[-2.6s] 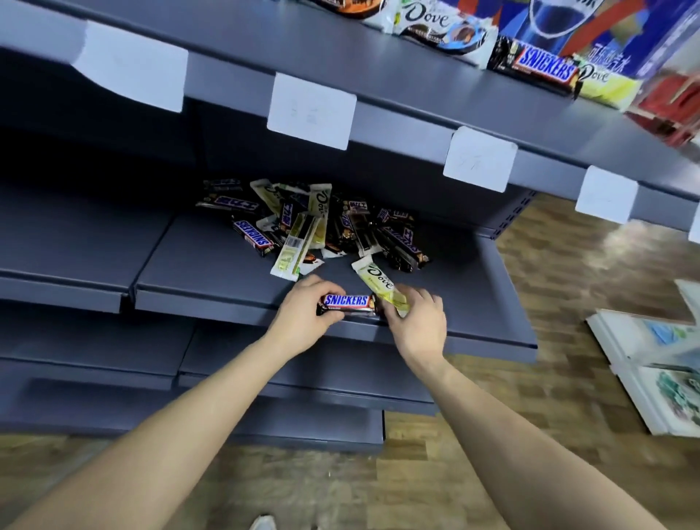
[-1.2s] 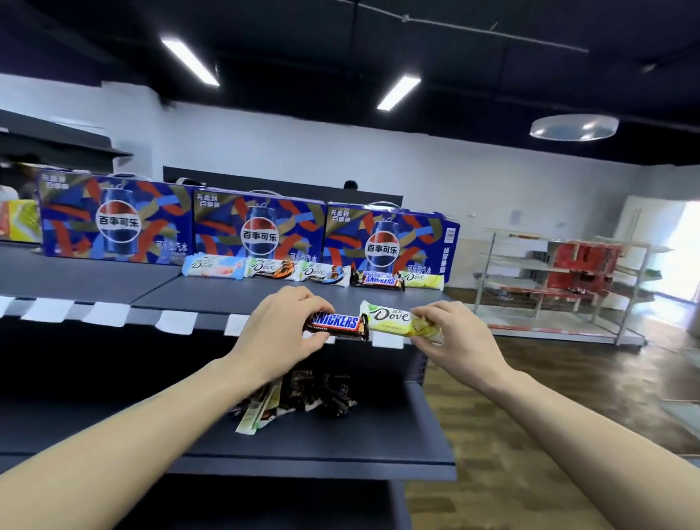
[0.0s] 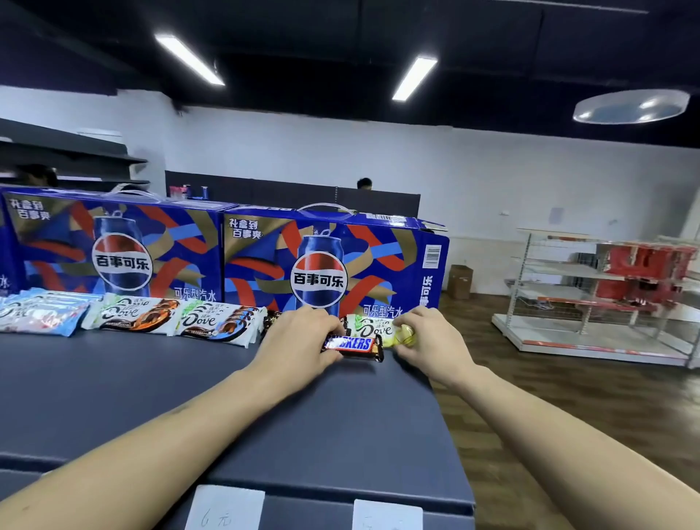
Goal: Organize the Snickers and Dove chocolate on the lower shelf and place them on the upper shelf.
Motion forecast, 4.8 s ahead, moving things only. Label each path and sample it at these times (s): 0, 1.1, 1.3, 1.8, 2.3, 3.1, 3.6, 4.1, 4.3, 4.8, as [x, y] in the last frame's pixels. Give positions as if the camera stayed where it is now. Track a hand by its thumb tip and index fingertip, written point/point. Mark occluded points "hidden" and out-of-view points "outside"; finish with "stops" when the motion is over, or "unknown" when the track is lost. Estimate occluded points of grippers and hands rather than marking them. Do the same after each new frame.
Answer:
Snickers bar: [350, 345] [238, 351] [169, 365] outside outside outside outside outside outside outside
left hand: [345, 348]/[346, 329] [240, 356]/[242, 335] [176, 364]/[182, 338] outside outside outside outside outside outside outside
right hand: [396, 344]/[394, 323] [290, 364]/[299, 345] [245, 382]/[272, 347] [2, 431]/[75, 375] outside outside outside outside outside outside

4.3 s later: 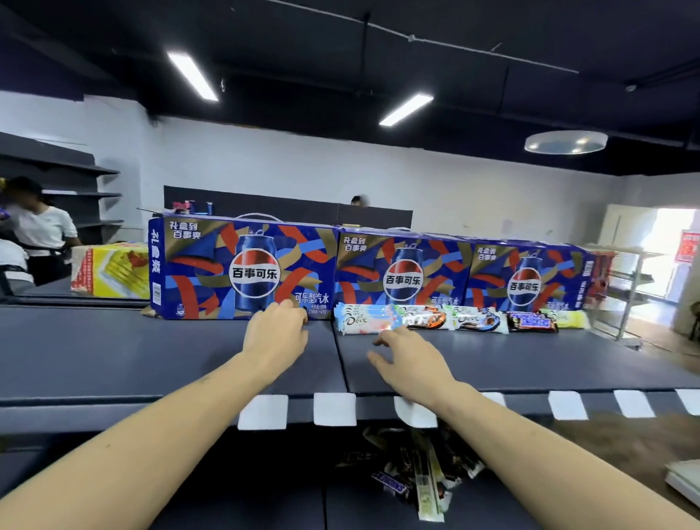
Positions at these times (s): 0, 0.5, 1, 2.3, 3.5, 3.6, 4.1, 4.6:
Snickers bar: [392, 483] hidden hidden [396, 501] [397, 507] [396, 509] [405, 518] [402, 514]
yellow Dove bar: [427, 490] [427, 490] [427, 490] [433, 484] [454, 500] [455, 502] [443, 495] [437, 495]
left hand: [305, 323]/[301, 315] [461, 490]/[440, 466] outside [403, 506]/[397, 486] [409, 513]/[404, 478] [407, 512]/[407, 477] [390, 517]/[406, 494] [399, 518]/[396, 499]
right hand: [368, 349]/[375, 339] [537, 521]/[522, 476] outside [461, 496]/[453, 504] [464, 496]/[465, 471] [465, 497]/[464, 464] [456, 493]/[457, 475] [450, 513]/[452, 474]

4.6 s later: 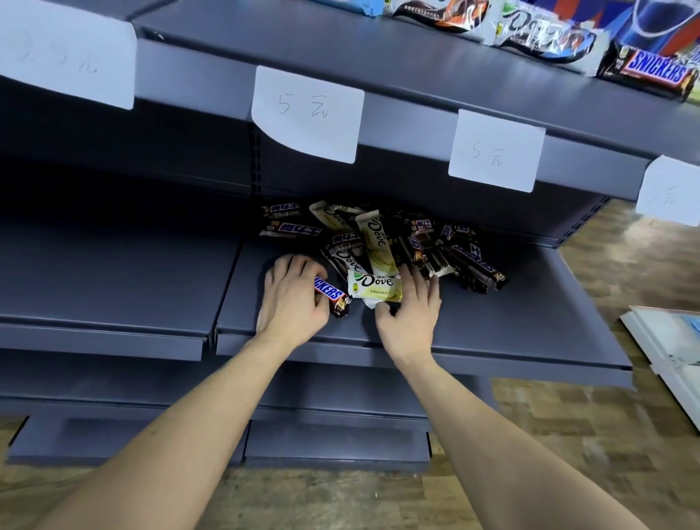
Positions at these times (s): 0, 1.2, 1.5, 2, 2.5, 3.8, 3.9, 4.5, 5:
Snickers bar: [329, 293] outside hidden hidden hidden outside outside outside outside
yellow Dove bar: [377, 284] [550, 370] outside outside outside [688, 88] [686, 87] outside outside
left hand: [319, 296]/[321, 278] [448, 419]/[469, 389] outside outside outside outside outside outside outside
right hand: [383, 304]/[404, 267] [601, 421]/[604, 367] outside outside outside outside outside outside outside

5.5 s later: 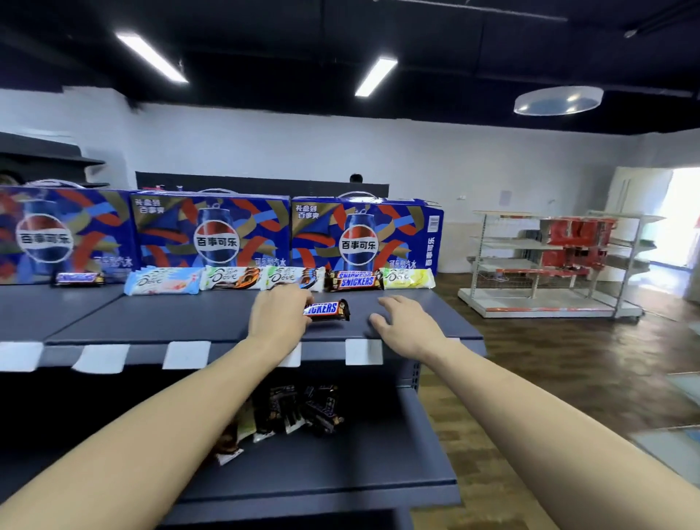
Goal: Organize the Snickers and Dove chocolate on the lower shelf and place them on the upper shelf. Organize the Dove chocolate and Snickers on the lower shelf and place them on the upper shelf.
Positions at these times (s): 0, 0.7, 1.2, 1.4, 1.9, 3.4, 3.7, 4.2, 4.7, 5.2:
Snickers bar: [322, 310] [146, 331] [32, 307] [31, 305] [65, 287] stops
white and orange Dove bar: [227, 446] [227, 446] [227, 446] [227, 446] [227, 446] [227, 446] [227, 446] [227, 446] [227, 446] [213, 450]
left hand: [309, 315]/[310, 300] [124, 337]/[132, 316] [11, 307]/[25, 290] [9, 304]/[25, 287] [42, 286]/[55, 273] [123, 430]/[130, 400] outside/[159, 491] [180, 509]/[183, 483] [212, 472]/[215, 446] [219, 461]/[212, 437]
right hand: [373, 312]/[380, 297] [204, 323]/[222, 300] [85, 305]/[114, 288] [77, 302]/[106, 291] [93, 287]/[117, 279] [139, 421]/[170, 383] [176, 515]/[211, 467] [215, 511]/[240, 475] [234, 469]/[248, 445] [232, 455]/[237, 423]

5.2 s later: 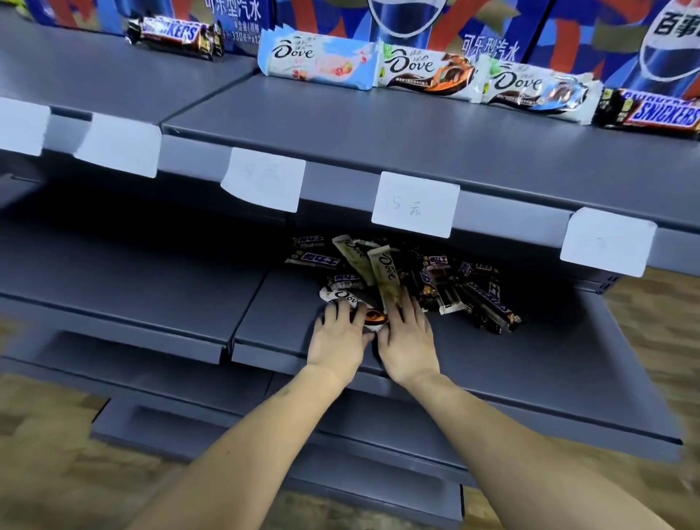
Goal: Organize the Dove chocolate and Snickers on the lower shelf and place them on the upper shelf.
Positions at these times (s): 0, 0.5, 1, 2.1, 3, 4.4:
white and orange Dove bar: [355, 308] [355, 333] [361, 348] [384, 389] [562, 410] [432, 88]
yellow Dove bar: [386, 279] [390, 323] [400, 337] [435, 368] outside [564, 76]
left hand: [371, 327]/[360, 297] [369, 348]/[357, 323] [361, 356]/[356, 322] [344, 398]/[358, 358] [481, 467]/[508, 382] [406, 86]/[410, 60]
right hand: [385, 323]/[389, 288] [391, 350]/[406, 346] [401, 356]/[422, 337] [460, 395]/[466, 357] outside [594, 103]/[601, 55]

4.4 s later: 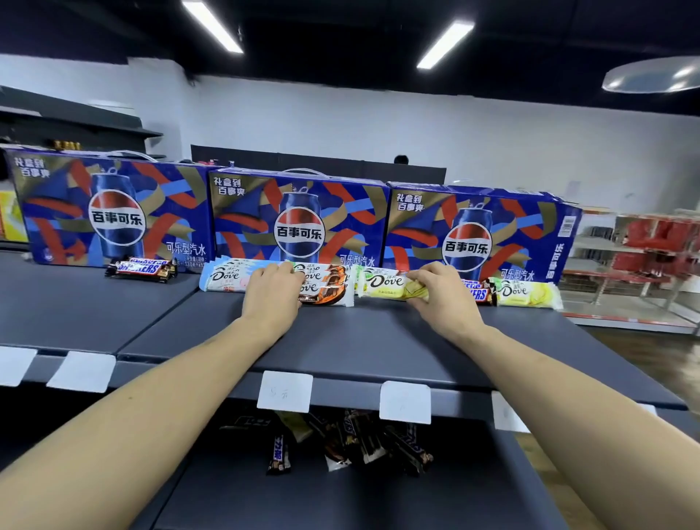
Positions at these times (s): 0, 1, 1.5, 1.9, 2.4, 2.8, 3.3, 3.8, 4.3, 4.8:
yellow Dove bar: [392, 284] [415, 283] [522, 317] [537, 311] [518, 295] [522, 296] [528, 295] stops
left hand: [298, 296]/[299, 280] [362, 282]/[365, 272] [479, 314]/[471, 303] [495, 312]/[486, 304] [489, 283]/[481, 280] [490, 280]/[485, 276] [514, 320]/[499, 310] [535, 508]/[508, 436] outside outside/[317, 516]
right hand: [411, 299]/[408, 273] [433, 295]/[429, 270] [545, 330]/[539, 302] [562, 325]/[554, 300] [542, 305]/[532, 287] [545, 309]/[539, 284] [557, 329]/[555, 308] [553, 502]/[533, 444] outside outside/[351, 507]

